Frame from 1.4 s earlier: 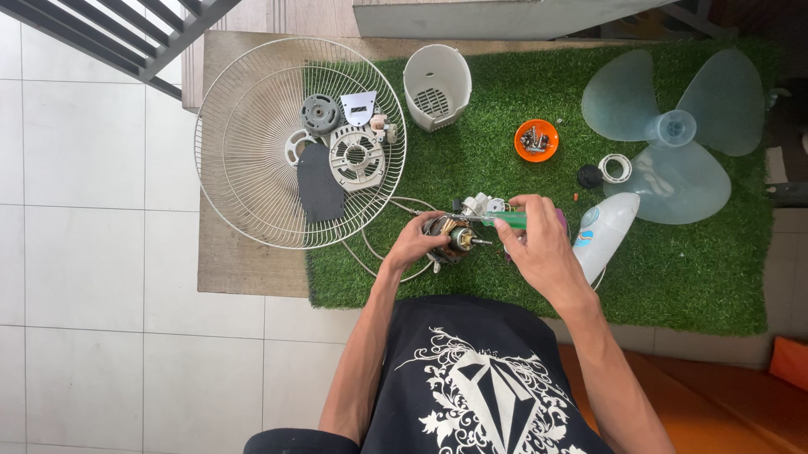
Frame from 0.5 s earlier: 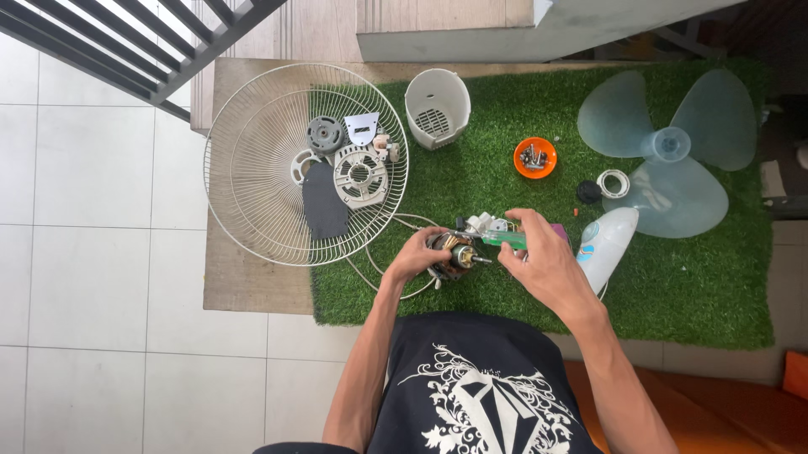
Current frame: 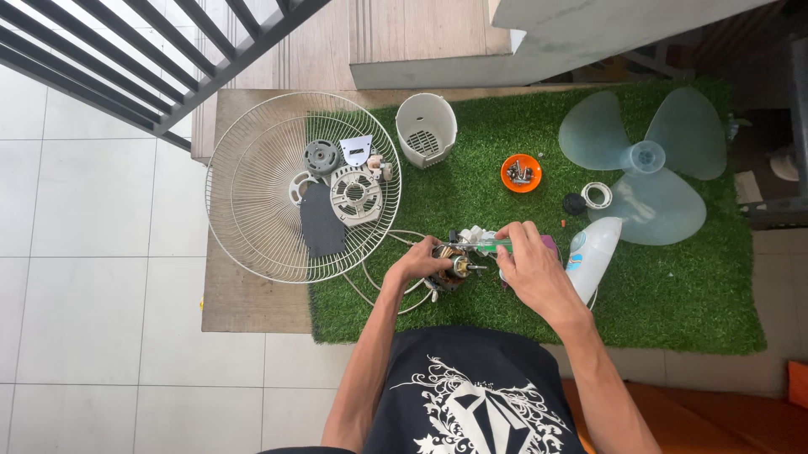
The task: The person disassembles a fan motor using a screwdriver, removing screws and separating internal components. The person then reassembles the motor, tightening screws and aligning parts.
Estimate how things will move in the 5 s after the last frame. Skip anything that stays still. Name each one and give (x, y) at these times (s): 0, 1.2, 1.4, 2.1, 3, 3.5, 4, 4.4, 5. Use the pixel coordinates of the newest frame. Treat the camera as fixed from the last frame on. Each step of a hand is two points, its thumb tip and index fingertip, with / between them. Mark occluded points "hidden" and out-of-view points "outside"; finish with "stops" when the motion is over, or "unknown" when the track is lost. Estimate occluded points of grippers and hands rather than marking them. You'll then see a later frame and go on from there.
green-handled screwdriver: (485, 245) (489, 304) (489, 300) (499, 302) (498, 273) (496, 261) (494, 256) stops
metal fan motor: (448, 266) (451, 281) (452, 285) (455, 288) (455, 283) (450, 272) stops
left hand: (448, 264)/(437, 245) (453, 286)/(445, 259) (455, 288)/(446, 263) (456, 291)/(447, 264) (456, 283)/(444, 257) (453, 275)/(446, 253) (454, 272)/(447, 248) stops
right hand: (499, 249)/(504, 238) (495, 318)/(512, 298) (511, 303)/(519, 307) (522, 305)/(531, 305) (514, 282)/(524, 265) (512, 272)/(515, 252) (518, 252)/(530, 255) (513, 256)/(522, 241) (502, 254)/(516, 244)

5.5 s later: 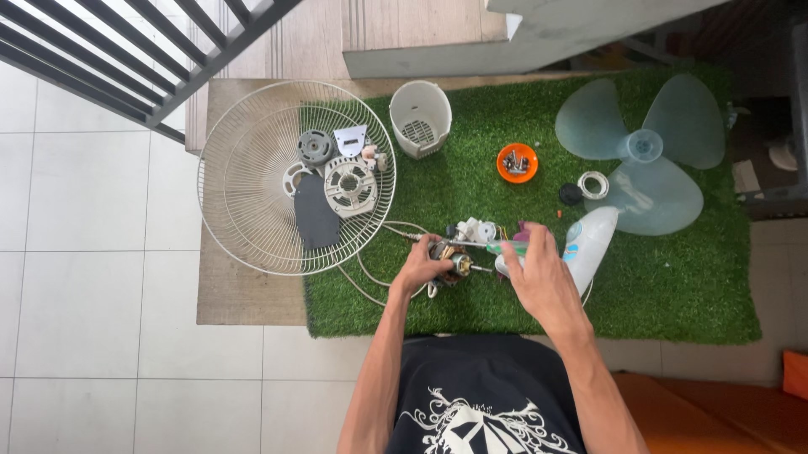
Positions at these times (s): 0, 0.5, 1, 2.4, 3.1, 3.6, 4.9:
green-handled screwdriver: (490, 246) (487, 237) (492, 234) hidden (494, 268) (494, 263) (490, 261)
metal fan motor: (448, 262) (450, 257) (448, 260) (452, 264) (459, 276) (461, 270) (462, 270)
left hand: (450, 263)/(439, 236) (451, 262)/(438, 236) (450, 263)/(437, 237) (455, 274)/(438, 243) (460, 262)/(455, 258) (458, 256)/(455, 253) (459, 255)/(458, 249)
right hand: (509, 244)/(528, 227) (498, 243)/(516, 222) (504, 235)/(518, 218) (451, 247)/(463, 249) (473, 266)/(478, 262) (479, 261)/(483, 255) (477, 263)/(480, 254)

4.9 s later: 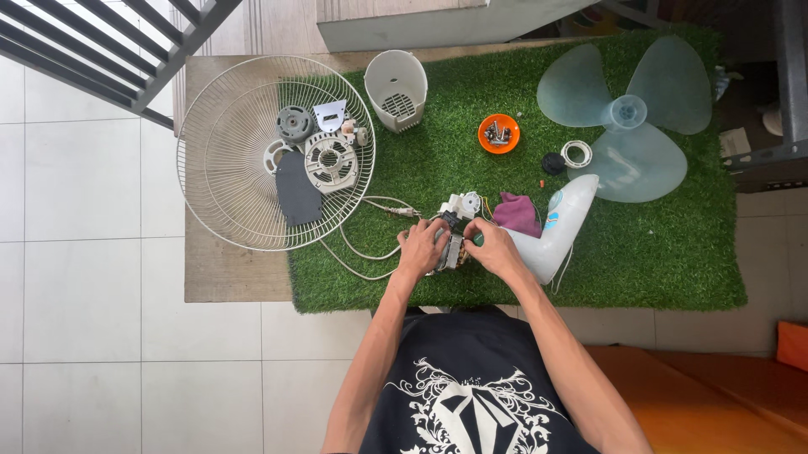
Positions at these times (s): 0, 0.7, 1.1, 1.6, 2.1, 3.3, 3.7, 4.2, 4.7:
green-handled screwdriver: (478, 240) hidden hidden hidden hidden (496, 229) (533, 256) (537, 226) (517, 209)
metal fan motor: (449, 250) (451, 249) (451, 250) (452, 249) (451, 251) (451, 253) (451, 269) (451, 269) hidden
long metal screw: hidden hidden hidden hidden hidden (472, 229) (488, 202) (499, 174) (492, 159)
left hand: (448, 235)/(447, 229) (448, 235)/(446, 229) (448, 234)/(445, 230) (447, 241)/(447, 233) (448, 238)/(444, 233) (444, 231)/(437, 229) (482, 191)/(482, 196) (494, 165)/(491, 169) (488, 154)/(484, 155)
right hand: (465, 243)/(469, 234) (465, 239)/(471, 240) (465, 243)/(468, 238) (465, 237)/(469, 237) (465, 241)/(467, 240) (481, 235)/(483, 233) (491, 205)/(490, 209) (506, 174)/(502, 179) (499, 160)/(500, 164)

